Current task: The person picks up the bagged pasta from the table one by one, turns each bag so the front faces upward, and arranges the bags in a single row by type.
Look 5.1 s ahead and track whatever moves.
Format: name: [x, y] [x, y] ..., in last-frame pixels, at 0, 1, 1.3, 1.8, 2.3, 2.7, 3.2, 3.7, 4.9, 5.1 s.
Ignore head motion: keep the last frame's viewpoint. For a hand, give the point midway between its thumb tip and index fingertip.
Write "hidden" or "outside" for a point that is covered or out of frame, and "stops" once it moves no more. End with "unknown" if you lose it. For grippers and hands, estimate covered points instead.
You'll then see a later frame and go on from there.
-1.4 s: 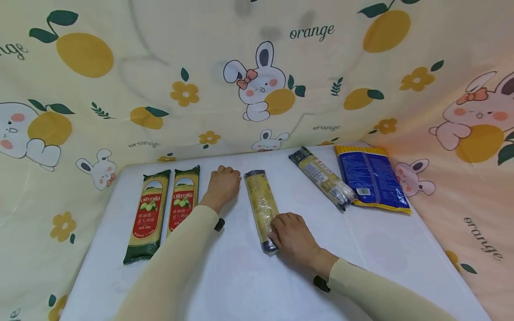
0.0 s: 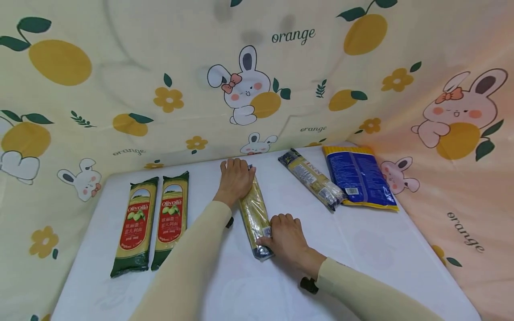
yellow La Sicilia spaghetti pack with navy label: [255, 216] [248, 204] [249, 191] [251, 187] [250, 185] [246, 185] [243, 189] [241, 190] [236, 200] [238, 200]
left hand: [253, 168] [242, 155] [238, 148] [242, 145] [241, 144] [238, 145] [231, 149] [230, 150] [225, 159] [226, 160]
right hand: [270, 237] [264, 229] [266, 217] [266, 212] [260, 213] [259, 219] [265, 218] [261, 221] [255, 230] [255, 229]

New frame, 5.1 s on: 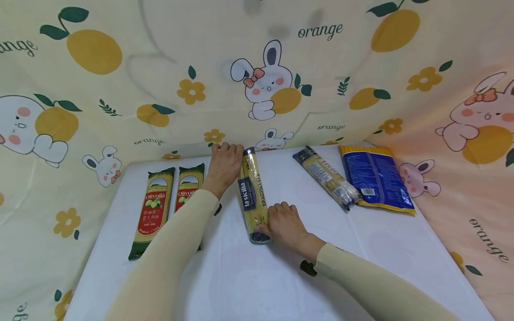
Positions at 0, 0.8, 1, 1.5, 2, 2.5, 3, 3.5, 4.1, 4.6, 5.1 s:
yellow La Sicilia spaghetti pack with navy label: [253, 195] [253, 203] [253, 203] [253, 204] [253, 207] [252, 207] [235, 204] [224, 202] stops
left hand: [243, 155] [244, 162] [244, 162] [243, 164] [248, 178] [263, 201] [246, 198] [234, 196] [239, 198] stops
right hand: [269, 225] [269, 229] [269, 229] [269, 229] [271, 228] [270, 230] [249, 226] [235, 224] [253, 217] [287, 194] [327, 182]

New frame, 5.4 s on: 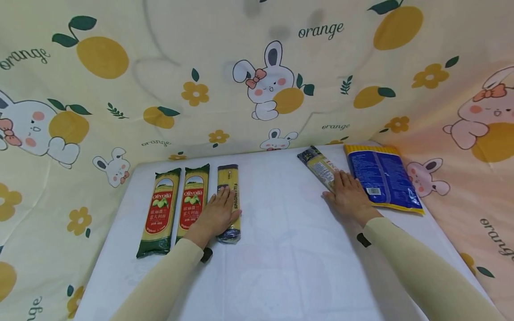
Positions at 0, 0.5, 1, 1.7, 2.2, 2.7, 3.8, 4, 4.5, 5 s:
clear spaghetti pack with dark ends: [328, 177] [314, 187] [287, 199] [276, 213] [279, 215] [279, 214] [273, 193] [273, 189] [272, 185] [274, 183]
left hand: [243, 201] [243, 201] [243, 200] [267, 182] [274, 178] [271, 173] [262, 153] [263, 150] [268, 148] [270, 146]
right hand: [334, 182] [317, 196] [292, 215] [285, 224] [295, 232] [294, 233] [293, 220] [293, 216] [288, 213] [284, 218]

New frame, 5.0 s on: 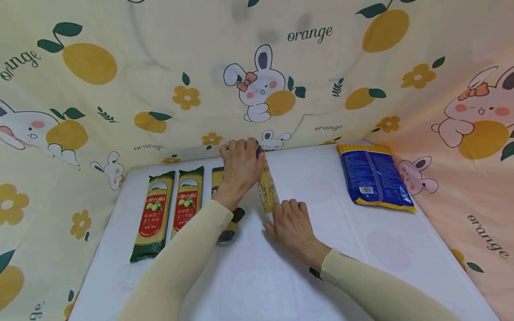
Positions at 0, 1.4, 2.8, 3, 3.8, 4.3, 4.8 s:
clear spaghetti pack with dark ends: [267, 185] [264, 195] [262, 203] [262, 203] [257, 202] [251, 197] [252, 197]
left hand: [263, 149] [253, 155] [254, 164] [255, 165] [263, 195] [256, 191] [256, 191]
right hand: [278, 219] [281, 227] [278, 232] [278, 231] [268, 215] [261, 209] [265, 206]

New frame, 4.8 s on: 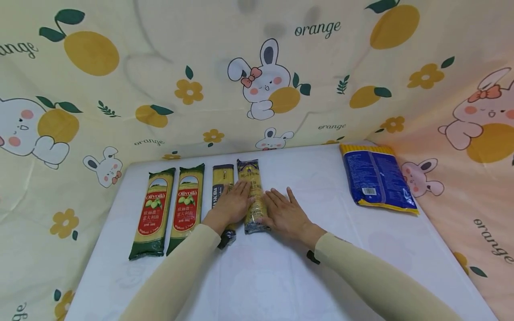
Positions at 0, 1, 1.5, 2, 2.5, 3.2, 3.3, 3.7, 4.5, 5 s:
blue pasta bag with yellow edges: [379, 178] [378, 178] [379, 177] [378, 178] [365, 181] [332, 188] [326, 190] [310, 201] [302, 208] [306, 208]
right hand: [267, 205] [358, 169] [373, 171] [370, 174] [355, 180] [321, 194] [316, 196] [301, 210] [326, 212] [338, 227]

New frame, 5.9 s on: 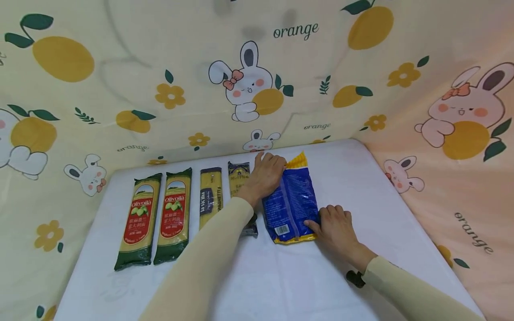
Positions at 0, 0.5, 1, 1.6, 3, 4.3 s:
blue pasta bag with yellow edges: [289, 200] [288, 193] [281, 185] [279, 187] [287, 185] [289, 186]
left hand: [289, 167] [287, 162] [273, 150] [290, 148] [261, 154] [275, 146]
right hand: [319, 223] [310, 210] [308, 208] [307, 210] [322, 199] [287, 231]

